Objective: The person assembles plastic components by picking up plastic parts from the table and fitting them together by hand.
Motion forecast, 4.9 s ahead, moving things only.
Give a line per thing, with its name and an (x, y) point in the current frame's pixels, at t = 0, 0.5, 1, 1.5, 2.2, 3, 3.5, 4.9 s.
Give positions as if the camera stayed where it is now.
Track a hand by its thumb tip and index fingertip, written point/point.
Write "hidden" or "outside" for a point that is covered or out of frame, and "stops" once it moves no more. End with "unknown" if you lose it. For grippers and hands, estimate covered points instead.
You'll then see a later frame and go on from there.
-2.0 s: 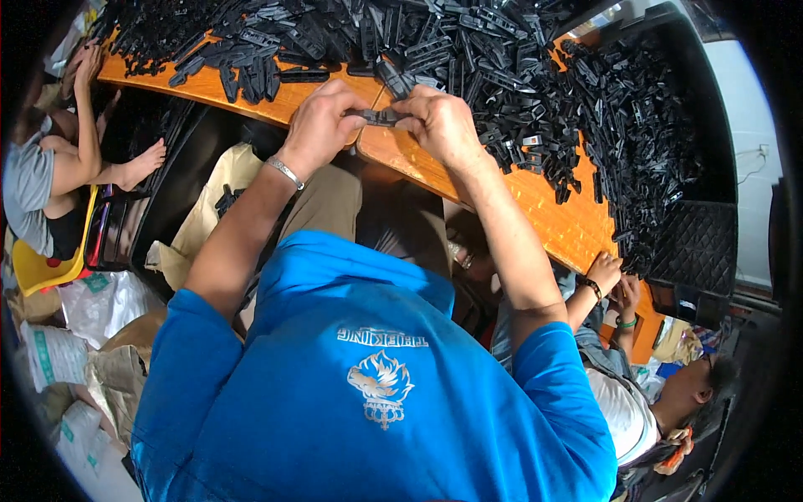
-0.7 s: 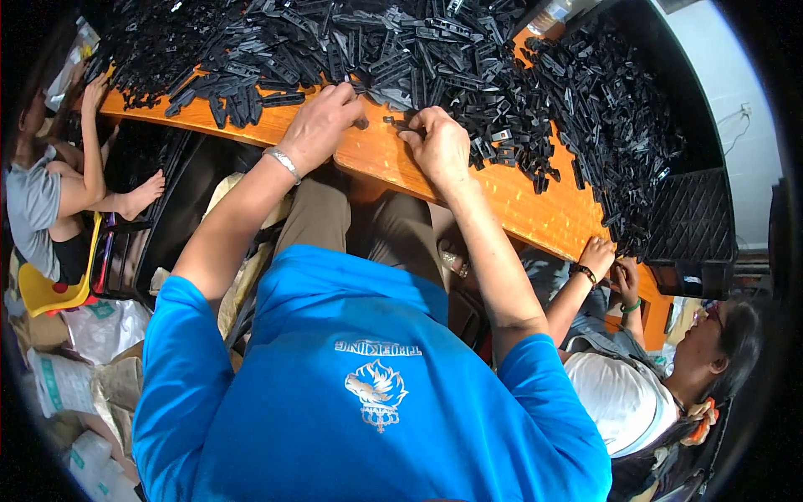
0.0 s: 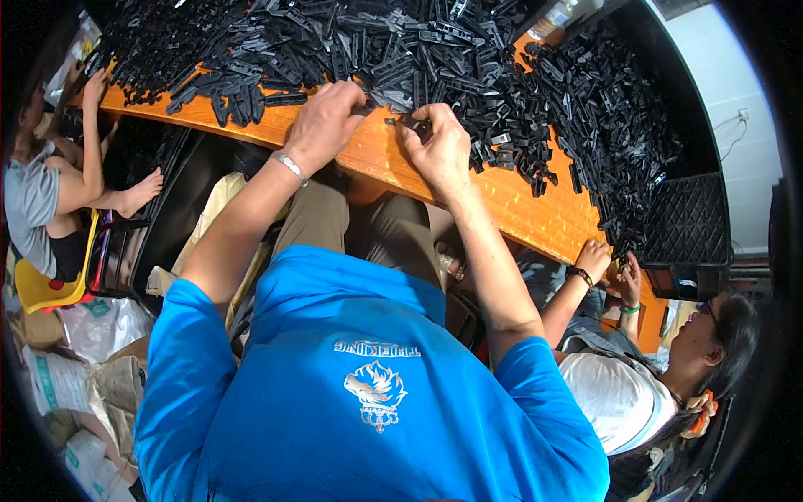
long black plastic clip body: (363, 105) (352, 139) (348, 145) hidden hidden hidden hidden hidden
small black plastic clip lever: (412, 123) (394, 153) (370, 146) hidden hidden hidden hidden hidden
long black plastic clip body: (286, 99) (286, 99) (286, 99) (286, 99) (313, 113) (304, 130) (306, 129) hidden
small black plastic clip lever: hidden hidden hidden hidden (383, 133) (333, 159) (336, 124) hidden
left hand: (356, 118)/(359, 98) (344, 148)/(341, 134) (347, 153)/(344, 139) (250, 170)/(252, 149) (313, 121)/(306, 114) (329, 160)/(324, 155) (304, 136)/(298, 125) (277, 108)/(263, 98)
right hand: (406, 132)/(417, 119) (402, 162)/(406, 149) (376, 155)/(369, 140) (408, 145)/(413, 133) (388, 141)/(385, 131) (334, 169)/(341, 153) (346, 137)/(343, 121) (407, 163)/(404, 147)

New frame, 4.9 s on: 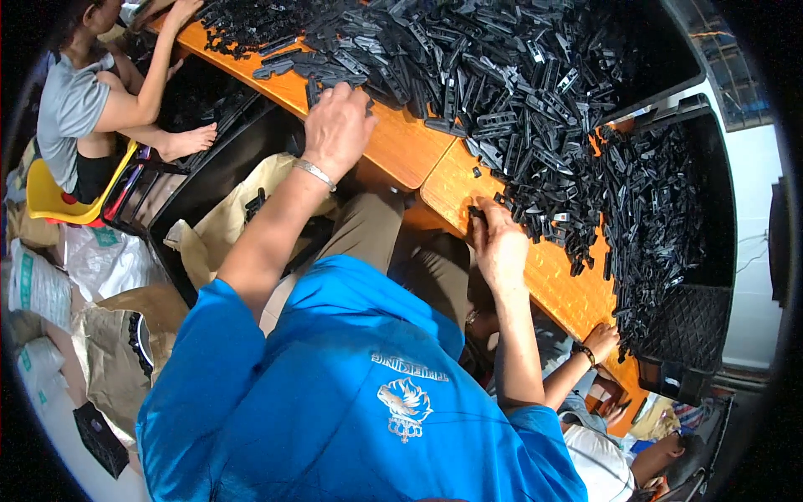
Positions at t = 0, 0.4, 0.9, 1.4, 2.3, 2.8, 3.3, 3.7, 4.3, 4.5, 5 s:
long black plastic clip body: (368, 108) (359, 91) (383, 137) (382, 136) (378, 148) hidden hidden hidden hidden hidden hidden
small black plastic clip lever: (477, 212) (462, 193) (457, 197) (443, 179) (392, 148) hidden hidden hidden hidden hidden hidden
long black plastic clip body: hidden hidden hidden hidden hidden (321, 97) (320, 101) (389, 150) (392, 148) (381, 150) (372, 147)
small black plastic clip lever: hidden hidden hidden hidden hidden (503, 206) (472, 197) (420, 173) (420, 146) (407, 150) (388, 147)
left hand: (373, 120)/(364, 104) (375, 127)/(376, 109) (370, 145)/(371, 132) (382, 148)/(374, 138) (372, 156)/(369, 142) (327, 103)/(315, 94) (318, 116)/(315, 100) (375, 148)/(383, 140) (381, 160)/(378, 145) (375, 158)/(379, 143) (370, 157)/(367, 145)
right hand: (480, 218)/(481, 202) (463, 205)/(466, 190) (460, 209)/(459, 187) (441, 189)/(447, 175) (394, 162)/(393, 144) (507, 211)/(508, 196) (469, 203)/(470, 188) (419, 184)/(419, 161) (420, 155)/(423, 140) (412, 161)/(411, 142) (393, 160)/(391, 144)

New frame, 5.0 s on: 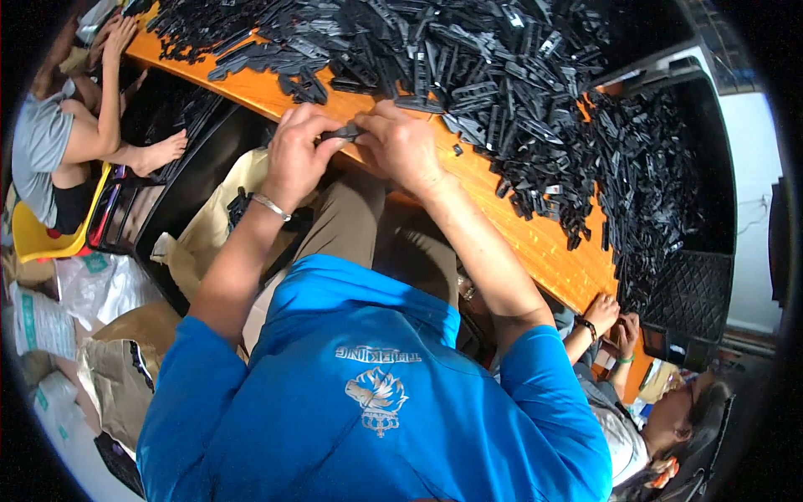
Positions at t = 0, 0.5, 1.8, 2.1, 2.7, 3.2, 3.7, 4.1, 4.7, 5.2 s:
long black plastic clip body: hidden (288, 87) (340, 119) (339, 120) hidden hidden hidden hidden hidden hidden
small black plastic clip lever: hidden (481, 154) (374, 116) (368, 115) hidden hidden hidden hidden hidden hidden
long black plastic clip body: hidden hidden hidden hidden (321, 86) (318, 88) (342, 122) (336, 121) (321, 145) hidden
small black plastic clip lever: hidden hidden hidden hidden hidden (483, 170) (413, 144) (365, 119) (338, 146) hidden
left hand: (337, 145)/(333, 132) (276, 110)/(285, 83) (326, 126)/(320, 115) (329, 127)/(323, 115) (294, 102)/(307, 81) (320, 98)/(315, 78) (350, 126)/(336, 112) (338, 128)/(331, 117) (299, 150)/(297, 136) (349, 86)/(346, 78)
right hand: (363, 144)/(359, 127) (484, 164)/(485, 154) (378, 130)/(380, 112) (373, 125)/(370, 107) (483, 171)/(484, 161) (491, 181)/(487, 164) (412, 153)/(418, 137) (368, 132)/(364, 110) (348, 155)/(351, 142) (483, 187)/(496, 177)

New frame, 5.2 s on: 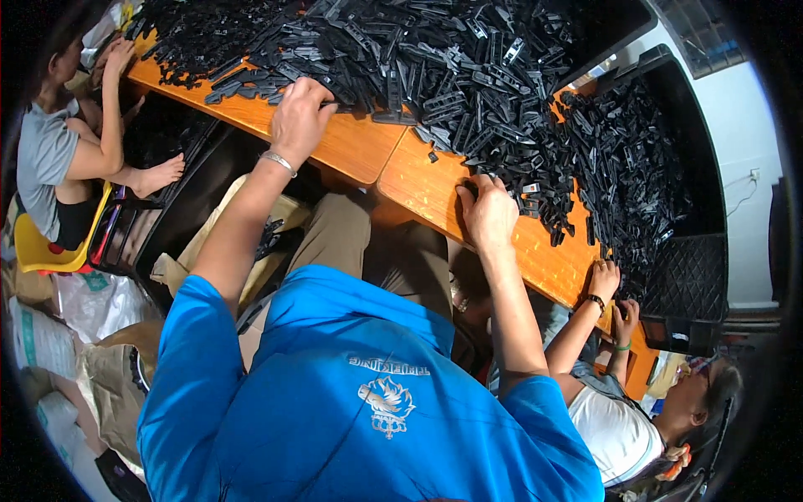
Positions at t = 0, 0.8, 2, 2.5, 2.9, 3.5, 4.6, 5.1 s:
long black plastic clip body: (326, 103) (341, 142) (322, 148) hidden hidden hidden hidden hidden
small black plastic clip lever: (469, 186) (444, 188) (337, 145) hidden hidden hidden hidden hidden
long black plastic clip body: hidden hidden hidden hidden (344, 107) (350, 135) (353, 140) (354, 146)
small black plastic clip lever: hidden hidden hidden hidden (487, 153) (460, 163) (403, 165) (384, 145)
left hand: (331, 106)/(329, 98) (328, 154)/(325, 144) (323, 161)/(317, 148) (284, 143)/(293, 124) (327, 108)/(337, 96) (331, 130)/(333, 126) (345, 148)/(346, 136) (348, 153)/(347, 141)
right hand: (461, 191)/(473, 180) (445, 194)/(450, 182) (345, 158)/(343, 146) (443, 161)/(440, 149) (487, 162)/(489, 144) (461, 170)/(467, 163) (402, 174)/(406, 159) (385, 156)/(385, 139)

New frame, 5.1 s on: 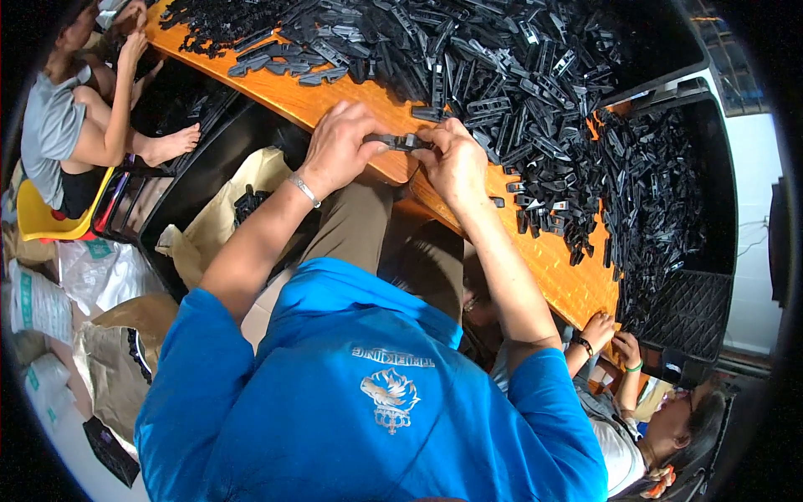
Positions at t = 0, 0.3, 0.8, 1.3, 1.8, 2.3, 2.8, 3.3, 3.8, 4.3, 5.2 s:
long black plastic clip body: (388, 141) (373, 133) hidden hidden hidden hidden hidden hidden hidden hidden hidden
small black plastic clip lever: (419, 143) (390, 133) hidden hidden hidden hidden hidden hidden hidden hidden hidden
long black plastic clip body: hidden hidden (430, 114) (427, 153) (415, 167) (411, 158) (393, 154) hidden hidden hidden hidden
small black plastic clip lever: hidden hidden (492, 200) (475, 200) (444, 176) (433, 162) (410, 157) hidden hidden hidden hidden
long black plastic clip body: hidden hidden hidden (470, 160) (470, 160) (470, 160) (470, 160) (470, 160) (460, 170) (445, 173) hidden
small black plastic clip lever: hidden hidden hidden hidden hidden hidden hidden hidden (496, 212) (472, 184) hidden
left hand: (379, 147)/(381, 134) (369, 144)/(369, 133) (408, 128)/(412, 111) (412, 150)/(414, 140) (405, 169)/(406, 157) (400, 162)/(399, 151) (385, 156)/(385, 145) (337, 170)/(348, 146) (446, 180)/(460, 160) (429, 171)/(431, 157) (366, 158)/(384, 143)
right hand: (419, 155)/(422, 137) (392, 149)/(391, 132) (494, 204)/(491, 187) (478, 211)/(477, 191) (450, 187)/(457, 171) (438, 171)/(441, 153) (410, 166)/(414, 152) (498, 215)/(507, 206) (499, 223)/(503, 208) (471, 194)/(484, 182) (490, 206)/(494, 194)

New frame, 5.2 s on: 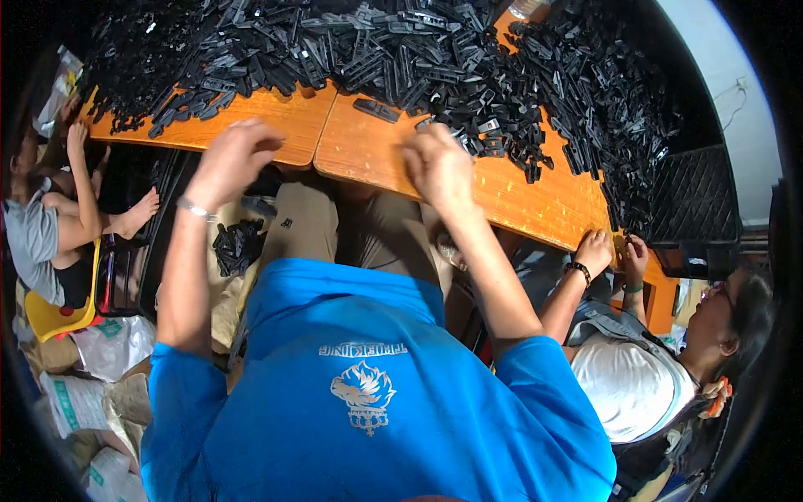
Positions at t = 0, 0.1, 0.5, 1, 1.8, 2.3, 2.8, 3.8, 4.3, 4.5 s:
long black plastic clip body: (376, 110) (376, 110) (379, 135) (369, 141) (252, 199) hidden hidden hidden hidden hidden
small black plastic clip lever: hidden (439, 138) (434, 137) (395, 140) hidden hidden hidden hidden hidden hidden
long black plastic clip body: hidden hidden hidden hidden hidden hidden (409, 110) (353, 143) (279, 174) hidden
small black plastic clip lever: hidden hidden hidden hidden hidden (423, 126) (422, 129) (384, 140) hidden hidden
left hand: (272, 159)/(283, 140) (320, 141)/(332, 119) (369, 138)/(373, 123) (360, 149)/(358, 137) (264, 156)/(270, 138) (411, 108)/(413, 98) (398, 111)/(401, 94) (351, 153)/(349, 138) (264, 176)/(271, 157) (310, 128)/(325, 99)
right hand: (405, 155)/(403, 142) (438, 149)/(438, 133) (436, 148)/(443, 135) (398, 149)/(399, 135) (396, 153)/(396, 142) (423, 144)/(422, 137) (420, 150)/(422, 141) (383, 151)/(382, 131) (345, 168)/(340, 155) (413, 135)/(411, 119)

